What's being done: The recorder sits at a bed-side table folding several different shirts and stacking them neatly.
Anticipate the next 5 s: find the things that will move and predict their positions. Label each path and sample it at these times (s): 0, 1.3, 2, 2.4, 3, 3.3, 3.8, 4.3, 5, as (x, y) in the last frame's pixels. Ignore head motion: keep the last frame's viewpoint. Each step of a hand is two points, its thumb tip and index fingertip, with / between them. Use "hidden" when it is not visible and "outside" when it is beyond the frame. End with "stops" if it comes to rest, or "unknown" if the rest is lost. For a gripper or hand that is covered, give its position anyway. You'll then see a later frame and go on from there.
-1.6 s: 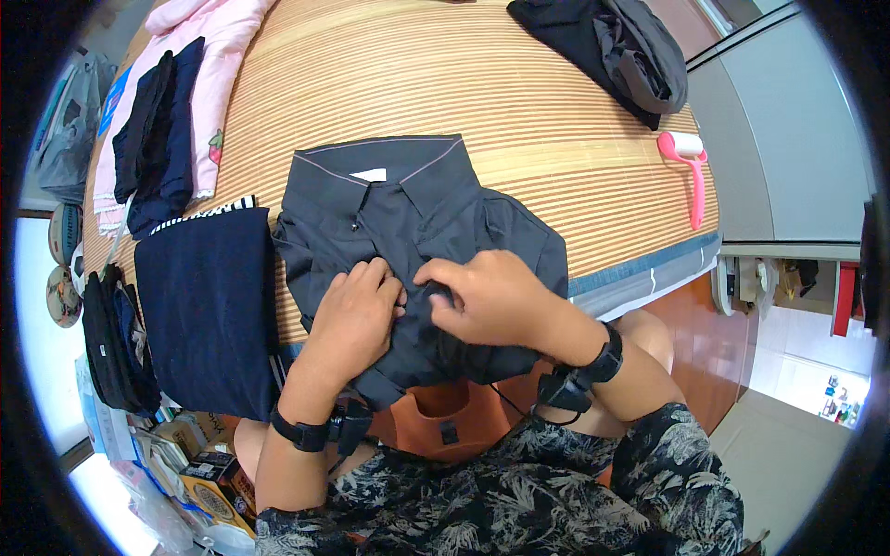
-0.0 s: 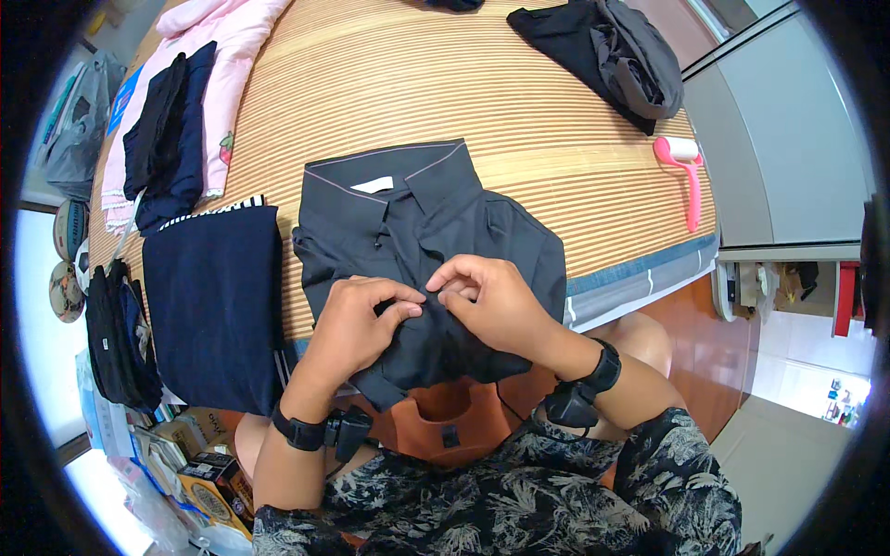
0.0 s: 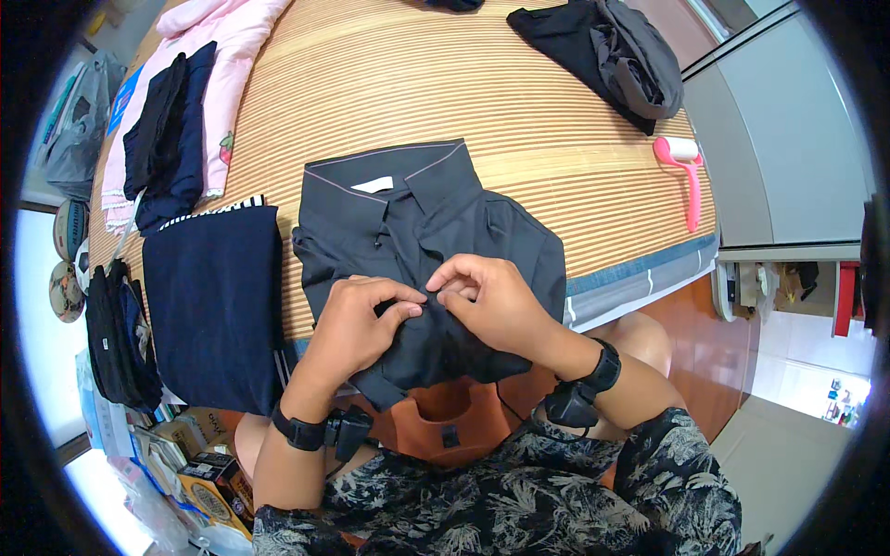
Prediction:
left hand: (419, 308)/(416, 298) (416, 303)/(410, 295) (421, 299)/(419, 296) (423, 291)/(416, 289) (415, 287)/(409, 280) (415, 288)/(409, 279) (411, 286)/(401, 279) (412, 295)/(408, 296) (418, 316)/(409, 296)
right hand: (442, 295)/(435, 286) (440, 295)/(440, 290) (438, 302)/(448, 296) (434, 299)/(444, 292) (432, 301)/(434, 292) (431, 307)/(435, 302) (430, 304)/(437, 296) (426, 314)/(432, 300) (430, 303)/(427, 292)

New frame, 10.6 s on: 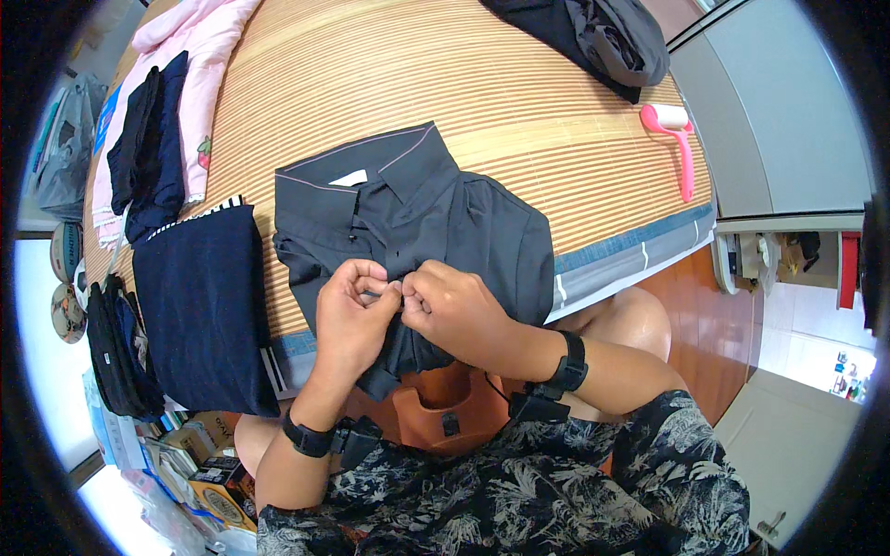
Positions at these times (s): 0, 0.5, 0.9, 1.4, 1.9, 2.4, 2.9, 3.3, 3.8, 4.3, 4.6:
left hand: (397, 286)/(383, 275) (396, 288)/(377, 270) (395, 297)/(380, 266) (387, 296)/(389, 269) (358, 288)/(355, 276) (332, 294)/(340, 280) (337, 315)/(335, 300) (357, 301)/(361, 293) (359, 306)/(366, 291) (363, 306)/(358, 294) (367, 301)/(367, 284)
right hand: (409, 297)/(415, 290) (408, 298)/(408, 297) (411, 283)/(415, 289) (424, 272)/(440, 272) (424, 259)/(436, 253) (427, 257)/(430, 264) (426, 253)/(435, 257) (425, 260)/(436, 265) (423, 267)/(435, 266) (421, 273)/(432, 269) (413, 273)/(420, 265)

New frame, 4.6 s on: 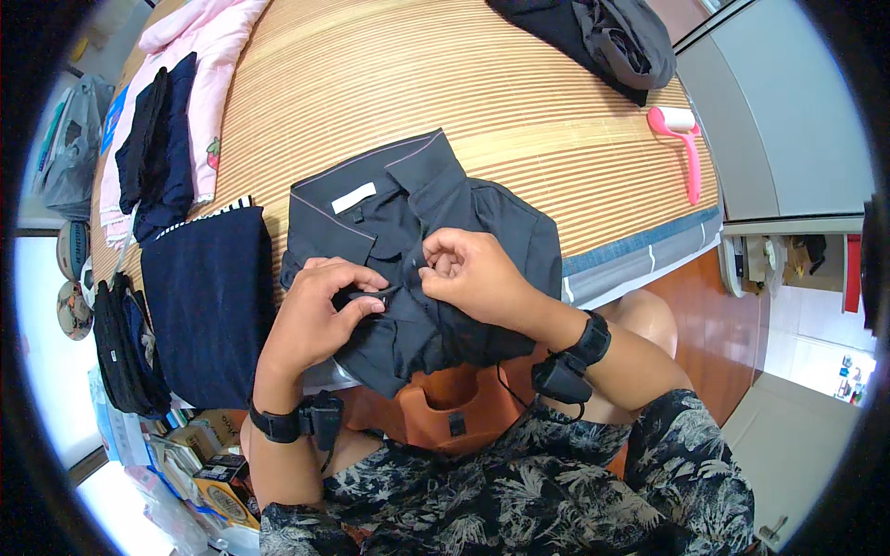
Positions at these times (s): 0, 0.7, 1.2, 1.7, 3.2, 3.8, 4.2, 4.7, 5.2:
left hand: (374, 302)/(374, 286) (385, 281)/(383, 274) (397, 285)/(394, 278) (393, 282)/(393, 279) (401, 280)/(395, 274) (396, 277)/(394, 270) (397, 278)/(396, 274) (388, 281)/(389, 280) (392, 280)/(391, 280)
right hand: (421, 275)/(427, 267) (417, 286)/(427, 274) (417, 282)/(424, 273) (418, 284)/(422, 273) (412, 286)/(418, 269) (412, 283)/(410, 268) (412, 283)/(414, 280) (412, 288)/(415, 291) (413, 288)/(417, 287)

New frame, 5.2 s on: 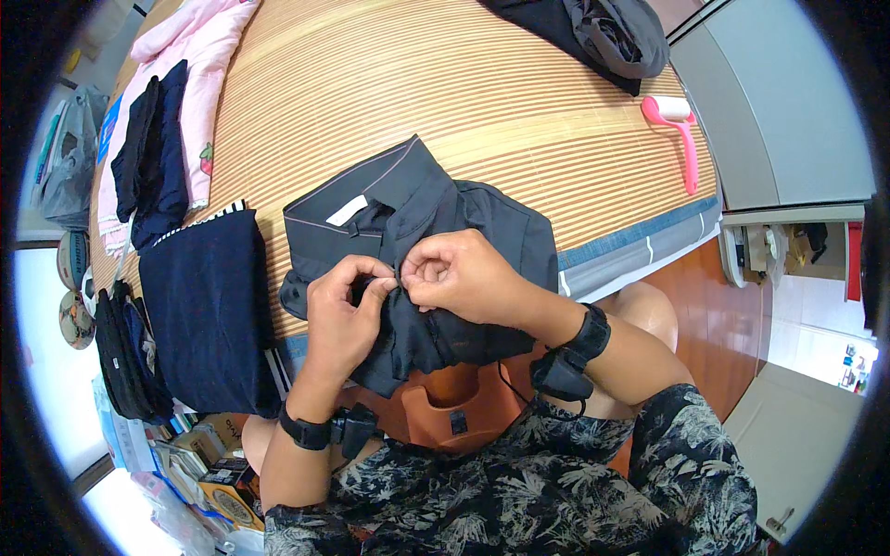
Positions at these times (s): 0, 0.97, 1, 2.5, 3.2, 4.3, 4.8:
dark grey collared shirt: (398, 252) (397, 248) (397, 245) (412, 266) (409, 269) (407, 300) (411, 301)
left hand: (383, 279)/(383, 279) (393, 289)/(381, 275) (394, 290)/(383, 274) (374, 278)/(371, 268) (366, 288)/(357, 268) (390, 284)/(385, 274) (386, 278)/(381, 273)
right hand: (404, 286)/(408, 285) (400, 263)/(410, 272) (399, 260)/(412, 270) (439, 244)/(432, 239) (418, 241)/(420, 232) (410, 277)/(412, 264) (402, 282)/(399, 267)

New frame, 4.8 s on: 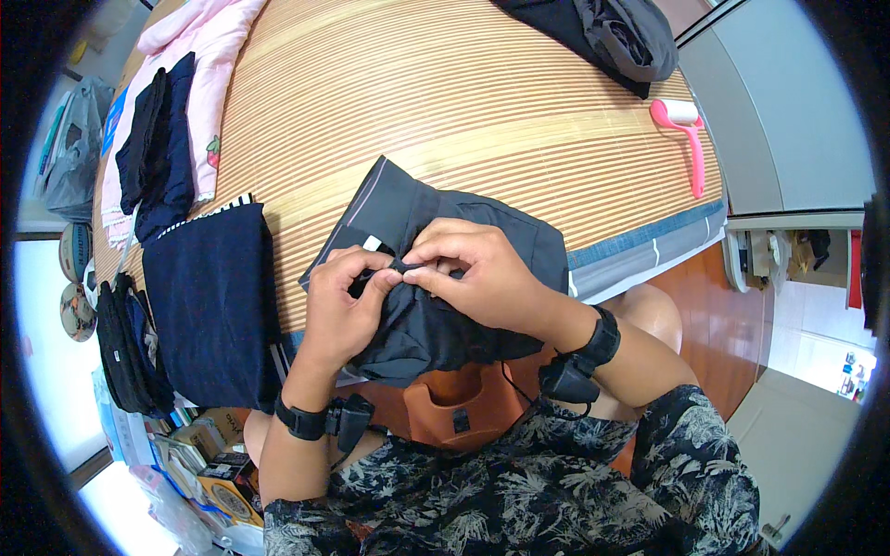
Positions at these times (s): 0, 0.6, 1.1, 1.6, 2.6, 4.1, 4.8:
right hand: (412, 278)/(409, 263) (412, 275)/(411, 261) (405, 281)/(407, 265) (408, 283)/(411, 264) (408, 285)/(406, 269) (417, 283)/(424, 280) (412, 275)/(413, 280)

